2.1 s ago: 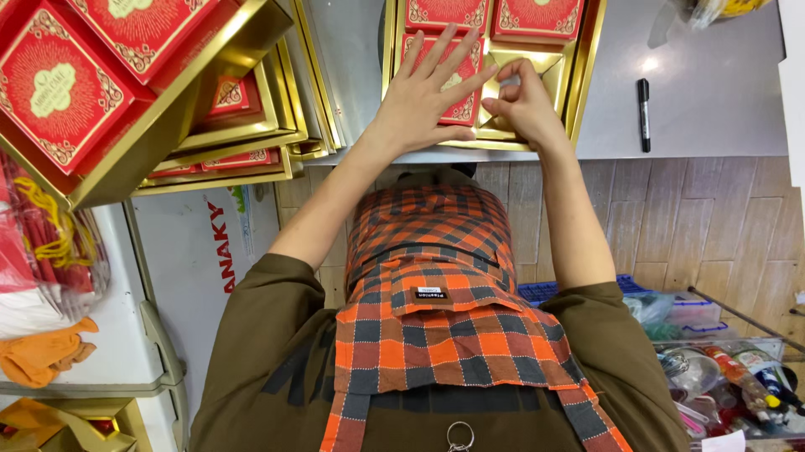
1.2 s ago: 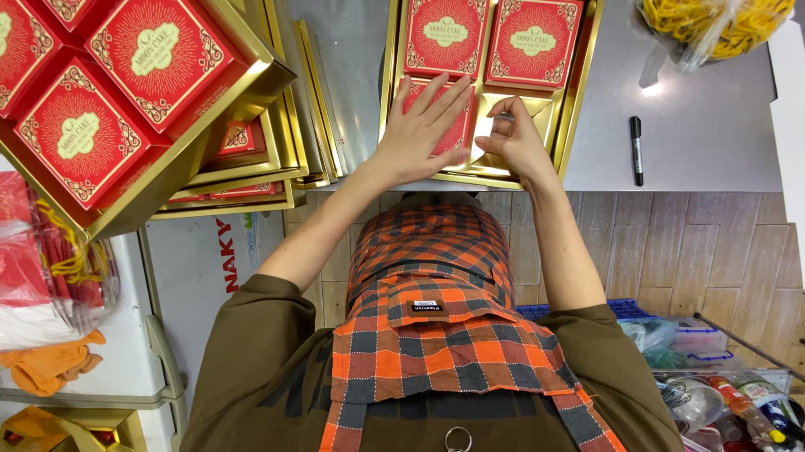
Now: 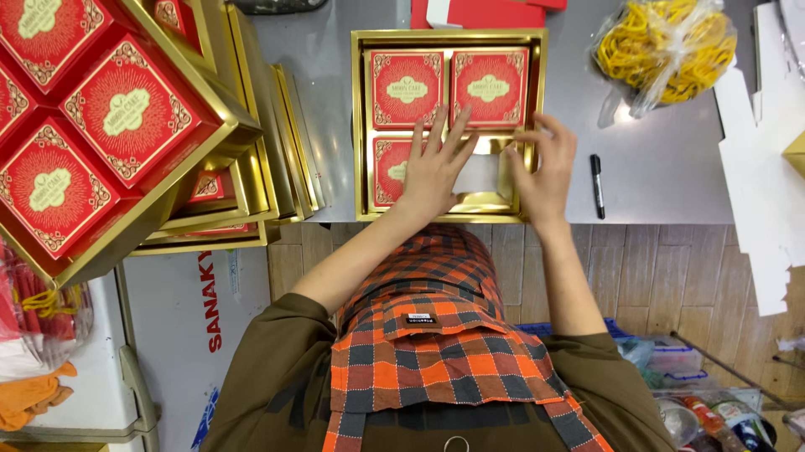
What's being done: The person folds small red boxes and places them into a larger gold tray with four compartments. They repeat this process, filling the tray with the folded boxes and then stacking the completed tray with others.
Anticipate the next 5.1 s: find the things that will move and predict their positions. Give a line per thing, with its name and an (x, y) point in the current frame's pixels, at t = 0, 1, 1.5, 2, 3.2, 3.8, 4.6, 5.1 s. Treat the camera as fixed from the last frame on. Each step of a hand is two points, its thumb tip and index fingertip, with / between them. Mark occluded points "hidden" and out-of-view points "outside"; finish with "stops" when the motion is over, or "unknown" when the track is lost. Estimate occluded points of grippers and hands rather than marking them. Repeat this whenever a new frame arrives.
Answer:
gold four-compartment tray with red boxes: (449, 127) (445, 116) (473, 166) stops
small red mooncake box: (497, 10) outside (517, 136) (466, 245) (478, 212) (463, 247) (468, 254) (483, 189)
left hand: (458, 198)/(475, 133) (471, 177)/(465, 132) (481, 182)/(463, 138) (459, 287)/(455, 190) (464, 224)/(443, 141) (459, 217)/(437, 196) (461, 252)/(481, 196) (456, 217)/(470, 206)
right hand: (509, 149)/(519, 140) outside (550, 175)/(554, 152) (482, 214)/(488, 177) (490, 224)/(551, 154) (488, 212)/(526, 171) (488, 219)/(516, 165) (580, 197)/(537, 132)

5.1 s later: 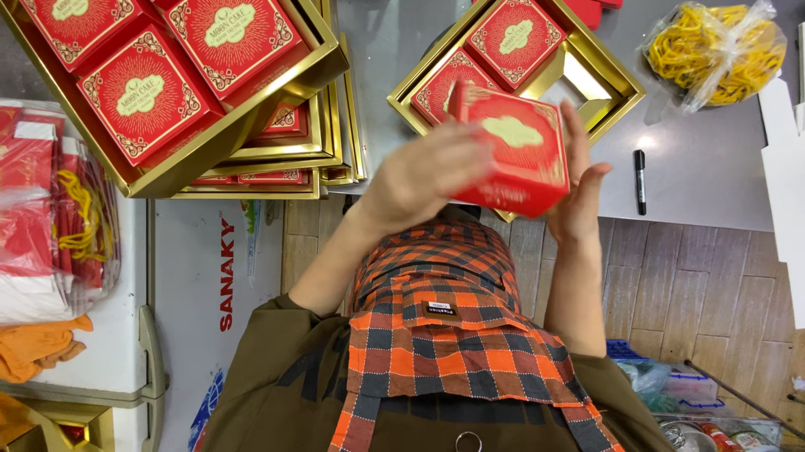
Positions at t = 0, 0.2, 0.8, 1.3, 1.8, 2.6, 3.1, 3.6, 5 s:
gold four-compartment tray with red boxes: (516, 93) (516, 93) (516, 93) (516, 93) (516, 93) (516, 93) (413, 126) stops
small red mooncake box: (509, 151) (525, 161) (489, 185) (486, 187) (483, 199) (470, 110) (499, 137) (478, 138) (478, 145)
left hand: (477, 182)/(497, 159) (476, 243)/(483, 160) (464, 163)/(449, 153) (484, 174)/(493, 142) (471, 170)/(481, 157) (464, 151)/(400, 91) (467, 209)/(439, 147) (414, 148)/(357, 106) (417, 147)/(363, 102)
right hand: (610, 166)/(568, 104) (551, 170)/(586, 104) (508, 183)/(548, 134) (500, 190)/(558, 133) (504, 200)/(545, 130) (566, 145)/(560, 107) (508, 178)/(470, 110) (477, 173)/(452, 119) (459, 185)/(452, 123)

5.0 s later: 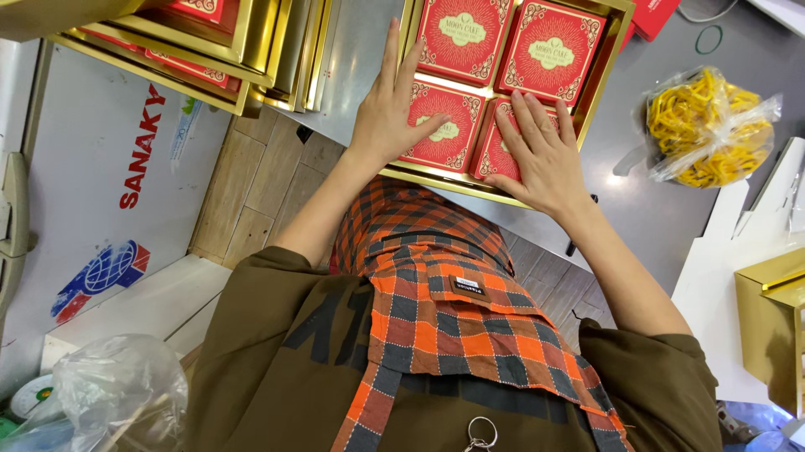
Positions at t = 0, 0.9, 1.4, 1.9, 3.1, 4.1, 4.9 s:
gold four-compartment tray with red boxes: (493, 93) (495, 100) (490, 103) (531, 125) outside outside outside
small red mooncake box: (518, 143) (512, 153) (506, 159) (554, 179) outside outside outside
left hand: (448, 117)/(417, 39) (447, 124)/(418, 42) (439, 122)/(392, 41) (464, 155)/(434, 64) outside outside (541, 128)/(545, 51)
right hand: (482, 177)/(500, 109) (474, 183)/(494, 116) (482, 188)/(515, 133) (584, 191)/(574, 187) outside outside (712, 250)/(748, 255)

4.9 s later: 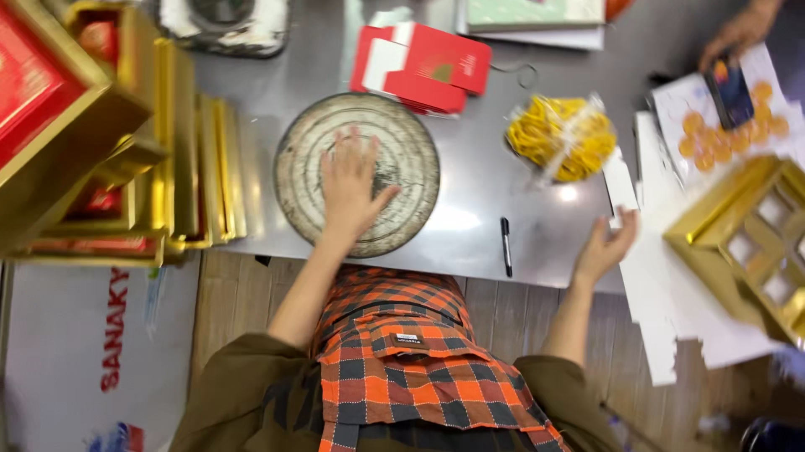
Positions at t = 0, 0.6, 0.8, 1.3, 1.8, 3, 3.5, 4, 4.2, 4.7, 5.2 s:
empty gold four-compartment tray: (757, 245) (757, 234) (754, 202) (386, 151) (381, 156) (360, 151) (353, 156) (356, 167) stops
small red mooncake box: (430, 68) (430, 68) (430, 68) (430, 68) (430, 68) (427, 44) outside (272, 205) (250, 229) (222, 255) (259, 243)
left hand: (400, 185)/(373, 136) (421, 185)/(409, 146) (418, 189)/(408, 148) (296, 164)/(296, 141) (315, 215)/(305, 176) (296, 200)/(263, 162) (315, 192)/(283, 148) (252, 271)/(241, 172) (252, 293)/(232, 201) (211, 319)/(184, 233) (250, 258)/(237, 200)
right hand: (602, 219)/(630, 212) (687, 238)/(720, 245) (684, 242)/(715, 248) (410, 263)/(413, 248) (420, 218)/(448, 194) (425, 76)/(409, 39) (472, 15)/outside (301, 244)/(325, 159) (277, 267)/(296, 172) (239, 285)/(248, 213) (293, 262)/(290, 215)

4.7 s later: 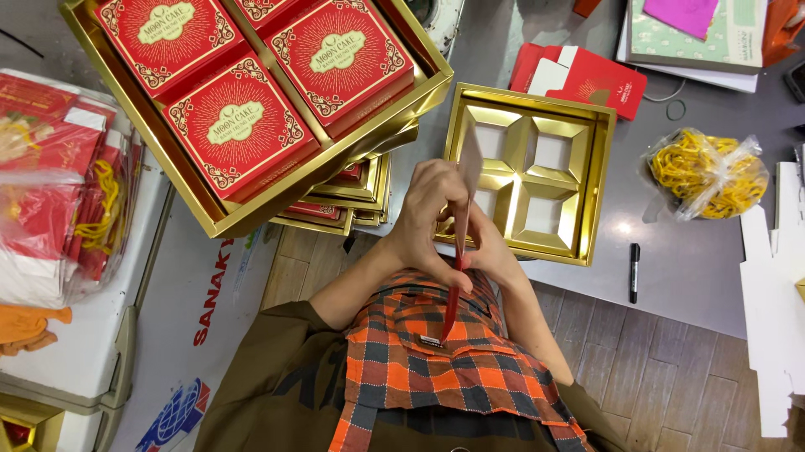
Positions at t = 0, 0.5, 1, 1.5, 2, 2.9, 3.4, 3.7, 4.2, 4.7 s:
small red mooncake box: (463, 232) (481, 228) (506, 172) (510, 235) (497, 239) (493, 248) (496, 251) (497, 230) (503, 211) (516, 208)
left hand: (473, 291)/(459, 205) (492, 240)/(494, 182) (480, 189)/(471, 152) (487, 210)/(486, 180) (484, 197)/(490, 193) (480, 205)/(492, 192) (490, 235)/(510, 198) (478, 208)/(483, 172) (479, 190)/(476, 157) (490, 186)/(485, 155)
right hand: (465, 264)/(444, 198) (497, 252)/(481, 206) (523, 203)/(591, 159) (531, 221)/(548, 184) (524, 201)/(541, 176) (503, 222)/(511, 190) (521, 209)/(521, 194) (624, 121)/(637, 106) (621, 94)/(618, 112) (615, 91)/(622, 92)

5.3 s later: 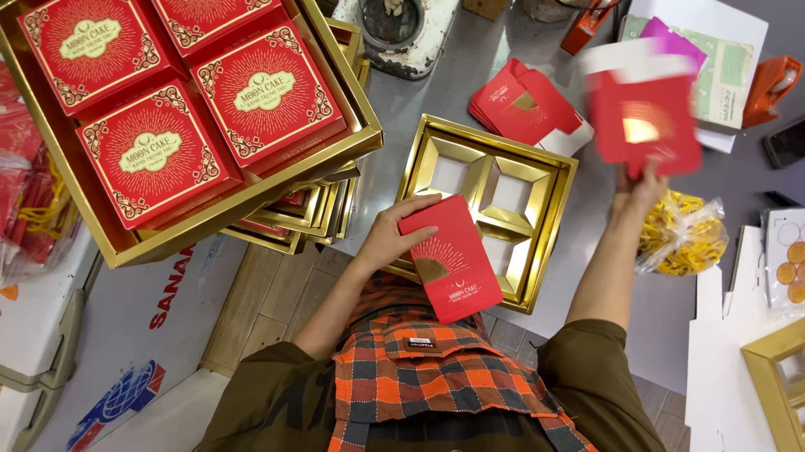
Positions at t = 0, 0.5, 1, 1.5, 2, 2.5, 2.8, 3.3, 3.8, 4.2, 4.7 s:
small red mooncake box: (450, 259) (453, 259) (456, 242) (443, 219) (448, 223) (458, 221) (472, 239) (449, 293) (462, 308) (433, 303) (447, 312)
flat red box blank with white flaps: (642, 110) (770, 176) outside (795, 163) (773, 173) (769, 181) stops
left hand: (435, 232)/(436, 199) (442, 230)/(447, 199) (441, 205)/(445, 181) (426, 177)/(425, 158) (435, 177)/(434, 161) (441, 187)/(444, 164) (453, 196)/(462, 175) (438, 251)/(449, 233) (428, 293)/(452, 293) (416, 296)/(434, 248) (445, 303)/(438, 255)
right hand: (658, 149)/(661, 144) (757, 197)/(756, 191) (759, 194)/(762, 194) (754, 189)/(754, 191) (744, 192)/(741, 194) (767, 200)/(734, 196) (618, 219)/(617, 205) (463, 295)/(497, 241) (562, 340)/(508, 260) (445, 313)/(489, 262) (472, 306)/(507, 284)

